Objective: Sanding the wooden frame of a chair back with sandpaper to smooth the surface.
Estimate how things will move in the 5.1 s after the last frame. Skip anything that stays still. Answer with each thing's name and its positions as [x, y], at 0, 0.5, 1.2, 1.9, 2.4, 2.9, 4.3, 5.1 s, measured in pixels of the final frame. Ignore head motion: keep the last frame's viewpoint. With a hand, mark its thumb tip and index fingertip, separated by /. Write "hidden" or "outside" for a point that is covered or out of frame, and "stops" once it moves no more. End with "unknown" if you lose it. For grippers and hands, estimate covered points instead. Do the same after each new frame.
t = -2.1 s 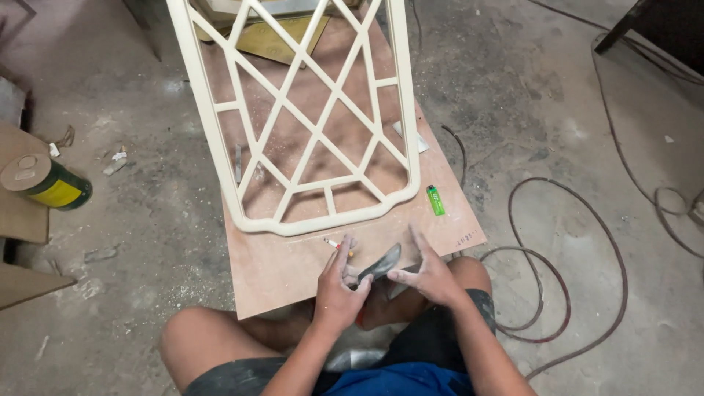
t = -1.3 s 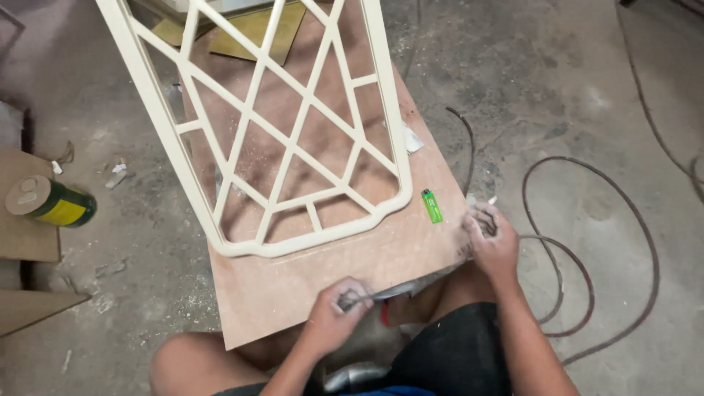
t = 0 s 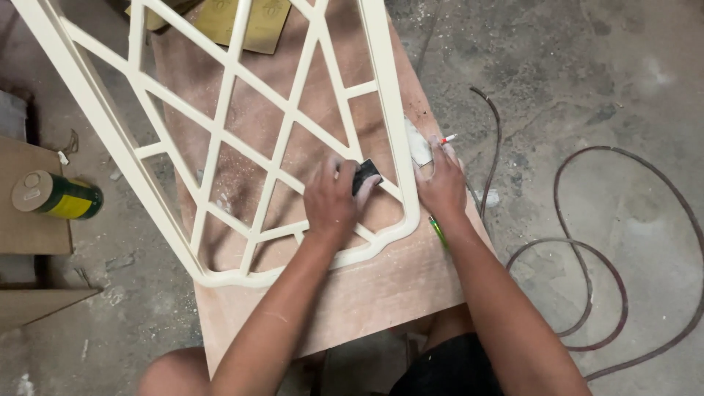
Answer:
dark sandpaper block: [364, 175] [380, 185] [374, 171] [347, 173] [340, 194] [337, 204] [313, 226] [326, 217]
left hand: [376, 178]/[354, 168] [390, 185]/[369, 175] [389, 183]/[366, 171] [358, 173]/[332, 158] [355, 189]/[334, 152] [349, 194]/[333, 162] [330, 218]/[299, 181] [342, 209]/[311, 159]

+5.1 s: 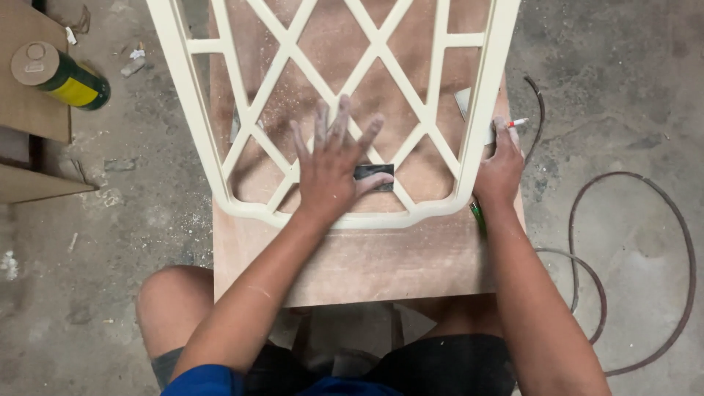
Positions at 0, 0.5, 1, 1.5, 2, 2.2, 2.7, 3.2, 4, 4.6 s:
dark sandpaper block: [373, 176] [380, 180] [372, 163] [368, 160] [372, 167] [374, 169] [377, 170] [374, 166] [320, 125] [345, 141]
left hand: [389, 171]/[377, 109] [394, 176]/[387, 123] [378, 165]/[364, 144] [377, 164]/[358, 146] [381, 173]/[358, 162] [382, 173]/[359, 163] [384, 172]/[362, 162] [385, 171]/[362, 159] [386, 189]/[349, 116] [399, 206]/[365, 126]

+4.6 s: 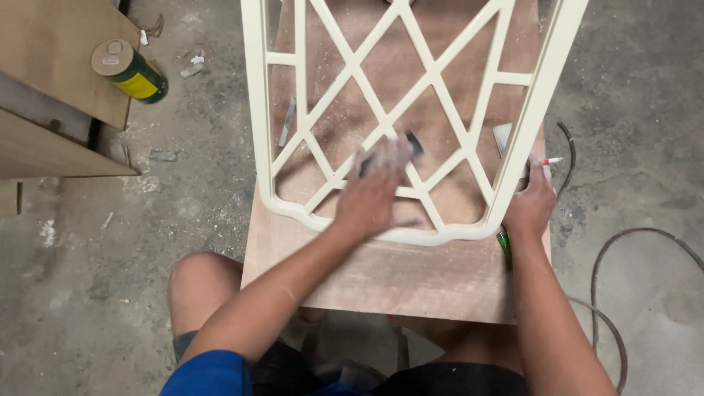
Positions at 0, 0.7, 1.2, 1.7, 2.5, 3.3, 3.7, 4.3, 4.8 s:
dark sandpaper block: [391, 154] [362, 142] [352, 155] [371, 192] [324, 181] [362, 193] [360, 210] [352, 192] [377, 193]
left hand: [432, 222]/[411, 143] [407, 208]/[378, 133] [398, 215]/[371, 147] [378, 244]/[404, 198] [345, 256]/[360, 191] [387, 270]/[395, 203] [378, 282]/[387, 215] [373, 259]/[376, 193] [386, 260]/[405, 200]
right hand: [515, 178]/[529, 154] [519, 175]/[530, 152] [517, 179]/[528, 154] [515, 178]/[531, 156] [510, 175]/[533, 153] [499, 172]/[523, 163] stops

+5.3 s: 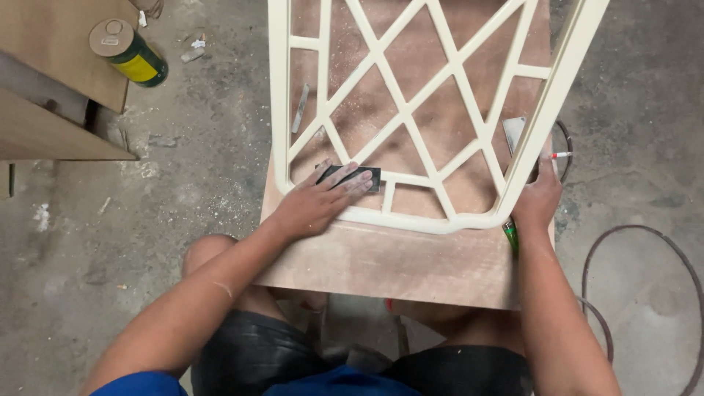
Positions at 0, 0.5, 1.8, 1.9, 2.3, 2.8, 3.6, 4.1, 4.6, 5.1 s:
dark sandpaper block: [349, 178] [360, 264] [431, 212] [407, 206] [341, 197] [339, 198] [404, 206] [399, 215] [397, 223] [348, 216]
cigarette: [560, 155] [528, 275] [243, 161] [248, 157] [250, 155] stops
left hand: [347, 212]/[372, 188] [350, 267]/[368, 255] [271, 157]/[265, 151] [273, 158]/[273, 155] stops
right hand: [510, 168]/[540, 148] [528, 287]/[522, 286] [412, 219]/[438, 200] [387, 212]/[415, 189] [328, 199]/[354, 194] [327, 202]/[349, 198] [392, 212]/[408, 199] [394, 221]/[406, 219] [398, 226]/[401, 225] [351, 218]/[357, 220]

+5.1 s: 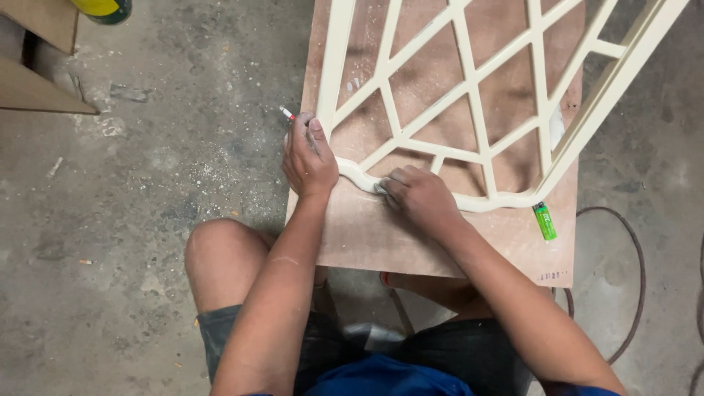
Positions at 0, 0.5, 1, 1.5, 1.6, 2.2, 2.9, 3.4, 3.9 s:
dark sandpaper block: [384, 188] [373, 186] [361, 174] [357, 172] [349, 168] [339, 159] [529, 254] [541, 230] [590, 144]
cigarette: [288, 114] [287, 113] [285, 111] [270, 120] [267, 120] [264, 122] [268, 120] [273, 119] [274, 117]
left hand: [313, 121]/[312, 115] [312, 121]/[311, 113] [312, 120]/[308, 110] [318, 120]/[290, 108] [318, 121]/[284, 108] [320, 122]/[280, 106] [303, 128]/[285, 109] stops
right hand: [388, 191]/[393, 193] [377, 189]/[380, 189] [364, 175]/[361, 175] [358, 173]/[359, 171] [351, 170]/[353, 168] [332, 164]/[333, 156] [523, 240]/[528, 244] [547, 205]/[552, 218] [591, 128]/[602, 124]

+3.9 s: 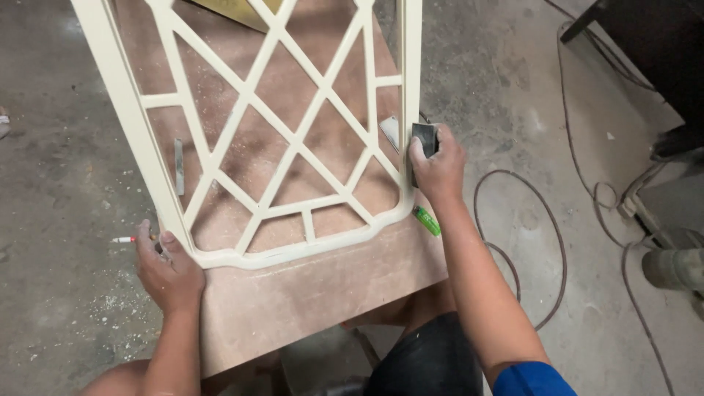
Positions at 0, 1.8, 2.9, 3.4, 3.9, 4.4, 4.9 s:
dark sandpaper block: [424, 148] [435, 355] [345, 302] [370, 223] [393, 208] [380, 217] [349, 238]
cigarette: [128, 239] hidden hidden [484, 209] [453, 191] stops
left hand: [160, 233]/[145, 220] outside [341, 319]/[340, 310] [375, 228]/[363, 219] [399, 215]/[383, 199] [391, 219]/[374, 206] [357, 245]/[348, 243]
right hand: [418, 136]/[424, 130] [430, 347]/[437, 339] unknown

